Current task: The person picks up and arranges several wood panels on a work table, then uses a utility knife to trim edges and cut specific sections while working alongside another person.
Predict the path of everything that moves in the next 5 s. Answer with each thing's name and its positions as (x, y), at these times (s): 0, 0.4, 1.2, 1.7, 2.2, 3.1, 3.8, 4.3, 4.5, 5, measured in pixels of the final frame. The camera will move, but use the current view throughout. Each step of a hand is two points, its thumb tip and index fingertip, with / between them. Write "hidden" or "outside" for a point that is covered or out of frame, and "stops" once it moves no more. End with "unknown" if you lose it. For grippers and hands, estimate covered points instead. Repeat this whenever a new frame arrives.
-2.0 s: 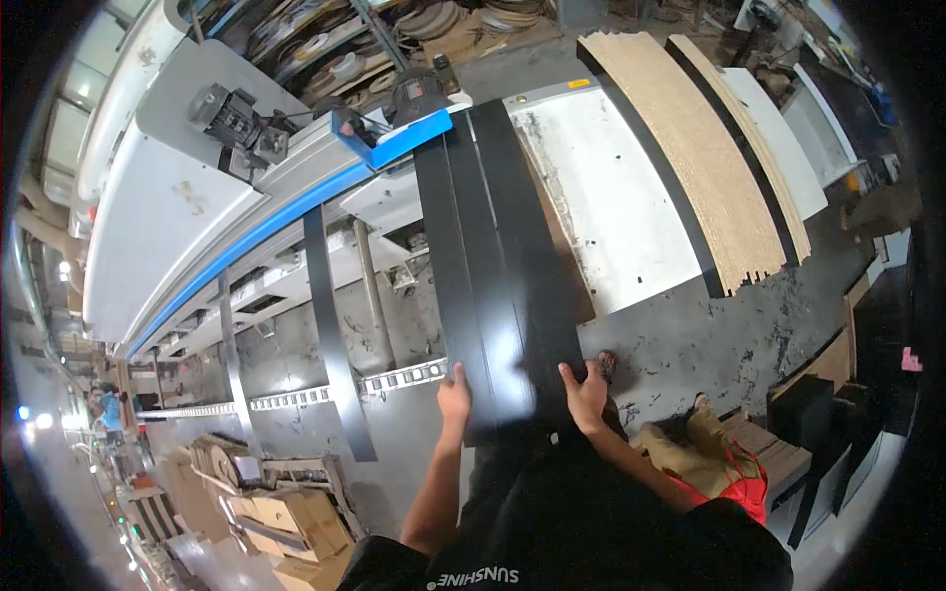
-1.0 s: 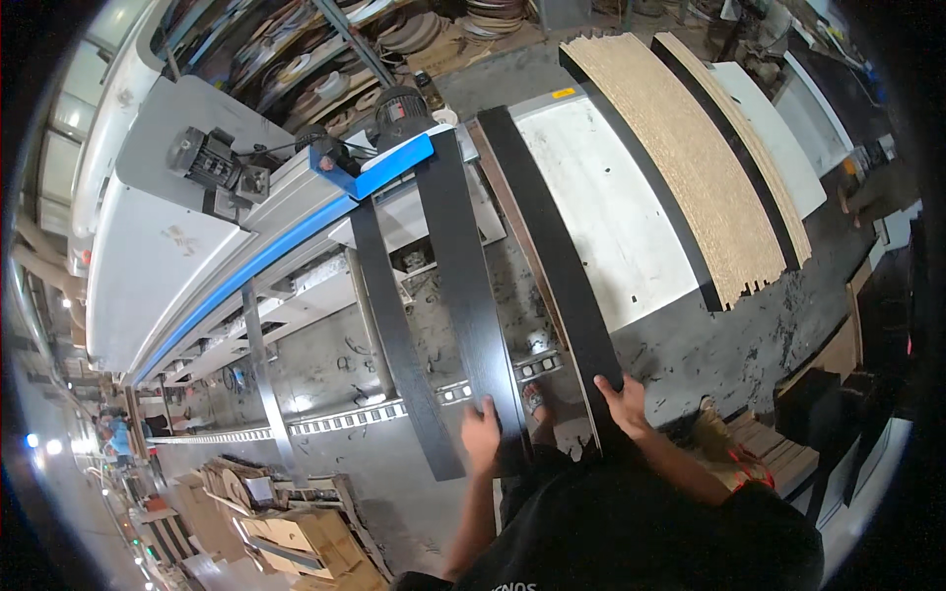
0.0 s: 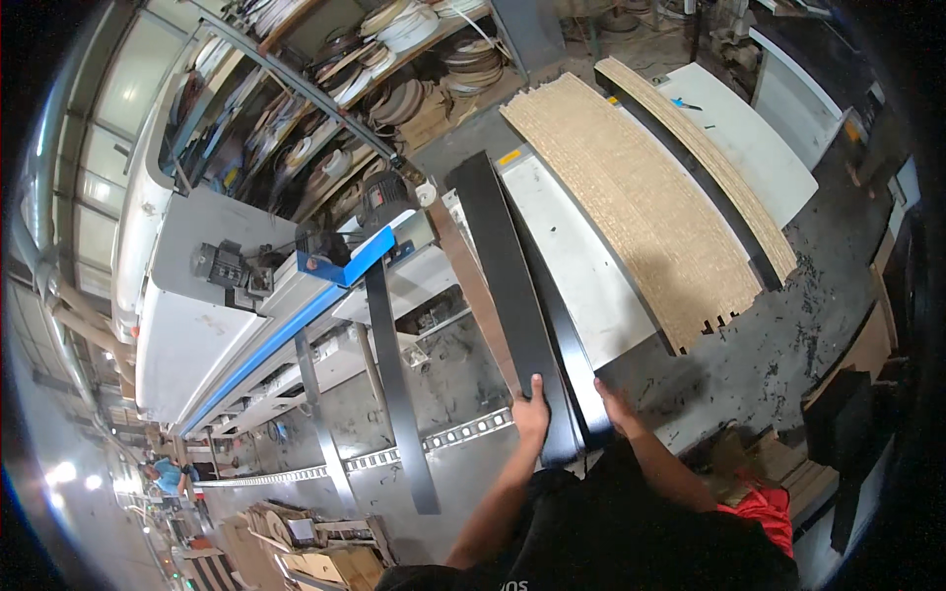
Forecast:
long black laminated strip: (511, 293) (529, 282) (537, 281) (537, 281) hidden hidden hidden hidden hidden hidden
pair of black laminated strips: (557, 307) (543, 296) (508, 270) hidden hidden hidden hidden hidden hidden hidden
long black laminated strip: (395, 381) (395, 381) (433, 367) (493, 302) (528, 290) (528, 290) hidden hidden hidden hidden
long black laminated strip: (321, 417) (321, 417) (321, 417) (321, 417) (321, 417) (472, 351) (576, 252) (576, 258) (564, 267) (538, 275)
left hand: (537, 377)/(524, 390) (566, 382)/(550, 390) (461, 406)/(423, 399) (525, 362)/(478, 344) (500, 367)/(454, 361) (523, 396)/(486, 400) (554, 356)/(501, 358) (557, 350)/(510, 355) (548, 367)/(530, 383) (583, 390)/(567, 389)
right hand: (595, 381)/(599, 382) (575, 385)/(571, 385) (669, 411)/(671, 416) (684, 409)/(686, 409) (710, 399)/(706, 398) (725, 410)/(724, 409) (767, 381)/(765, 382) (761, 348)/(757, 353) (781, 320)/(777, 321) (615, 409)/(620, 388)

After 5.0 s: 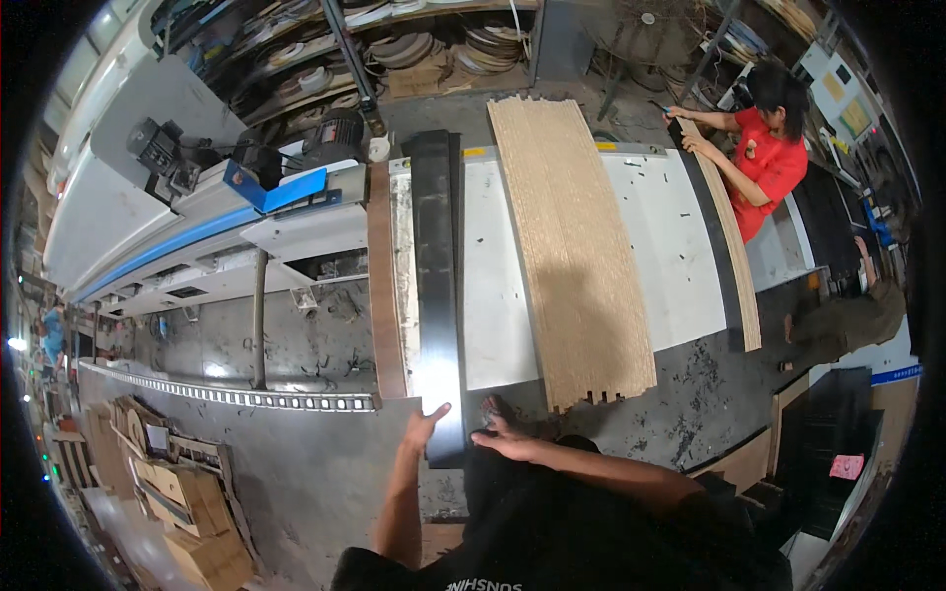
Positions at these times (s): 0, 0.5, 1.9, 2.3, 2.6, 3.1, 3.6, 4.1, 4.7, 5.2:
large stack of chipboard strips: (573, 248) (573, 248) (573, 248) (573, 248) (573, 248) (538, 222) (557, 239) (553, 243) (594, 240) (597, 231)
long black laminated strip: (436, 293) (464, 263) (464, 264) (460, 268) (453, 267) hidden hidden hidden hidden hidden
left hand: (448, 403)/(433, 393) (494, 369)/(455, 369) (489, 357)/(476, 347) (472, 320)/(461, 314) (418, 124)/(423, 124) (456, 117)/(459, 121) (480, 298)/(468, 299) (485, 259)/(466, 258) (514, 257)/(491, 257) (555, 252)/(523, 256)
right hand: (472, 434)/(484, 413) (492, 401)/(490, 415) (558, 393)/(529, 373) (549, 426)/(519, 408) (508, 433)/(515, 420) (530, 437)/(546, 436) (656, 321)/(660, 329) (609, 298)/(632, 300) (627, 294)/(645, 302) (655, 290)/(672, 296)

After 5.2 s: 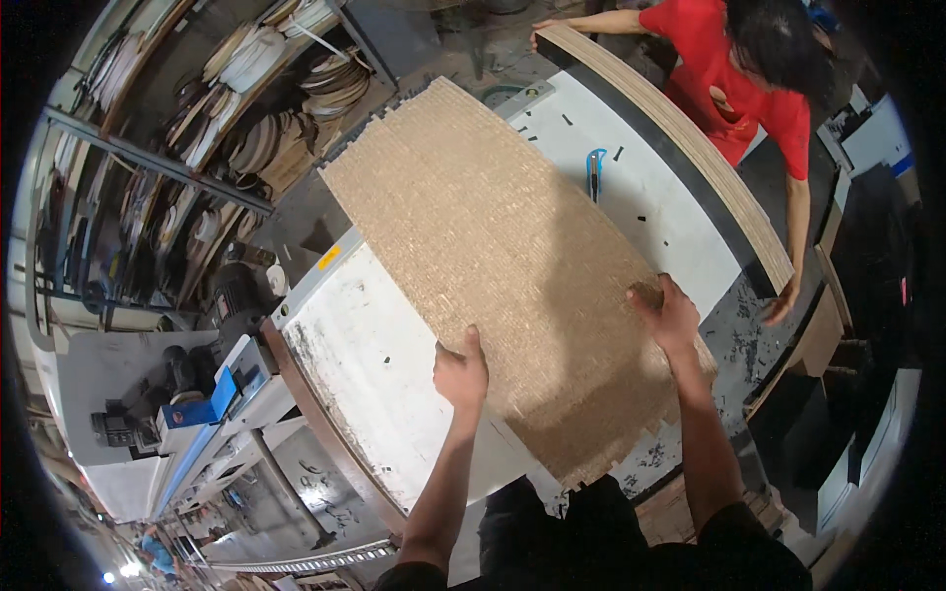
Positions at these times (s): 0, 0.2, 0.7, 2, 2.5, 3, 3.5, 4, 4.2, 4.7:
large stack of chipboard strips: (510, 273) (522, 266) (510, 278) (526, 283) (521, 287) (517, 291) (514, 292) (510, 290) (509, 292) (504, 306)
left hand: (475, 328)/(449, 341) (485, 317)/(458, 331) (477, 344)/(462, 331) (323, 129)/(336, 144) (333, 121)/(346, 138) (353, 105)/(350, 119) (382, 82)/(381, 99) (388, 82)/(382, 98) (406, 69)/(402, 86) unknown
right hand: (630, 295)/(658, 280) (639, 288)/(666, 273) (747, 377)/(748, 353) (609, 481)/(600, 453) (636, 470)/(603, 461) (641, 458)/(601, 449) (664, 450)/(633, 442) (662, 446)/(634, 436) (690, 433)/(662, 428) (695, 433)/(672, 416)

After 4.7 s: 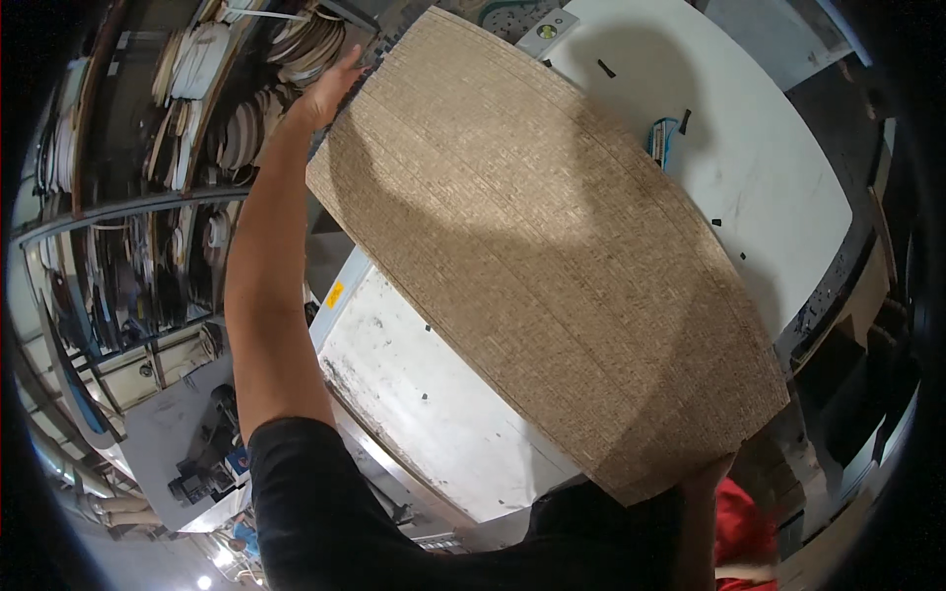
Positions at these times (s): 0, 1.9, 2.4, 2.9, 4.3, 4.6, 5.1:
large stack of chipboard strips: (544, 263) (523, 248) (507, 226) (502, 209) stops
right hand: (739, 440)/(721, 414) (593, 151)/(650, 120) (567, 142)/(630, 127) (571, 150)/(627, 135) (564, 145)/(618, 134) (573, 146)/(631, 136) (564, 151)/(617, 143)

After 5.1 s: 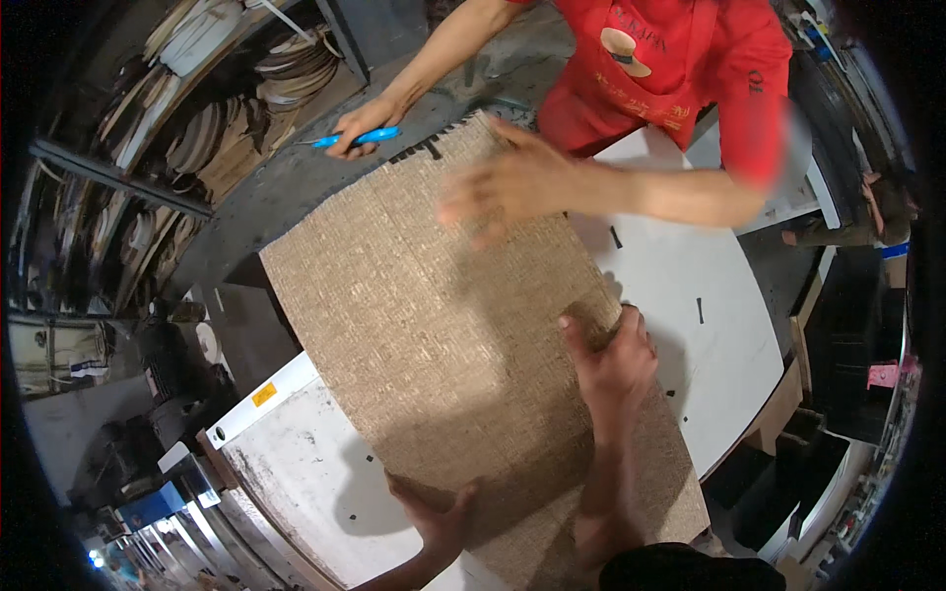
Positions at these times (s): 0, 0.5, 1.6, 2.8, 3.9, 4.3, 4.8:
large stack of chipboard strips: (480, 355) (479, 353) (484, 365) (570, 412) (555, 410) (510, 376) (493, 369)
right hand: (567, 323)/(616, 323) (565, 322)/(619, 313) (571, 318)/(621, 315) (546, 311)/(606, 297) (538, 308)/(596, 296) (567, 321)/(623, 318) (562, 319)/(618, 315)

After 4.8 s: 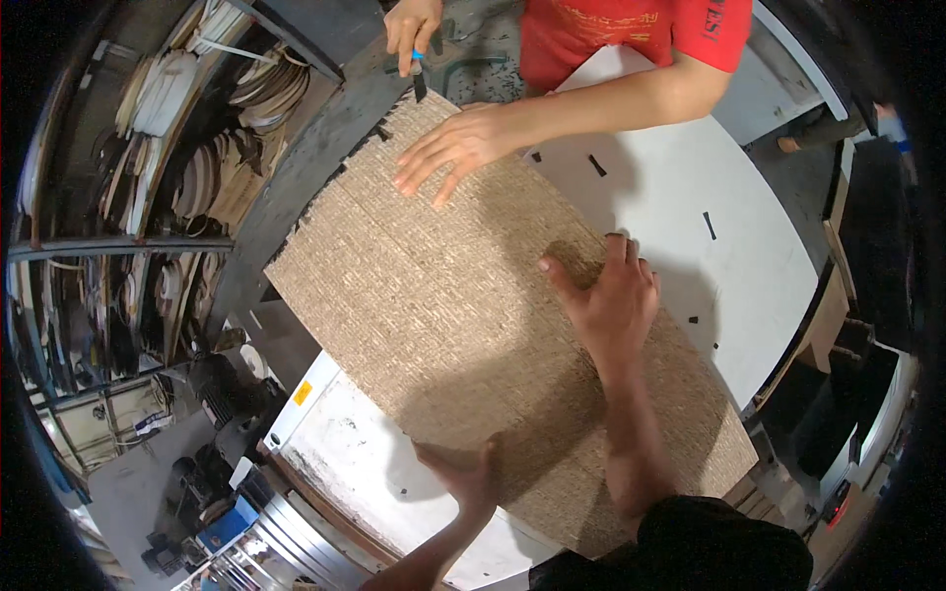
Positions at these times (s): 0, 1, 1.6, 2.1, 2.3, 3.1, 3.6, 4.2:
left hand: (488, 443)/(412, 440) (500, 442)/(419, 441) (498, 443)/(419, 441) (503, 440)/(419, 440) stops

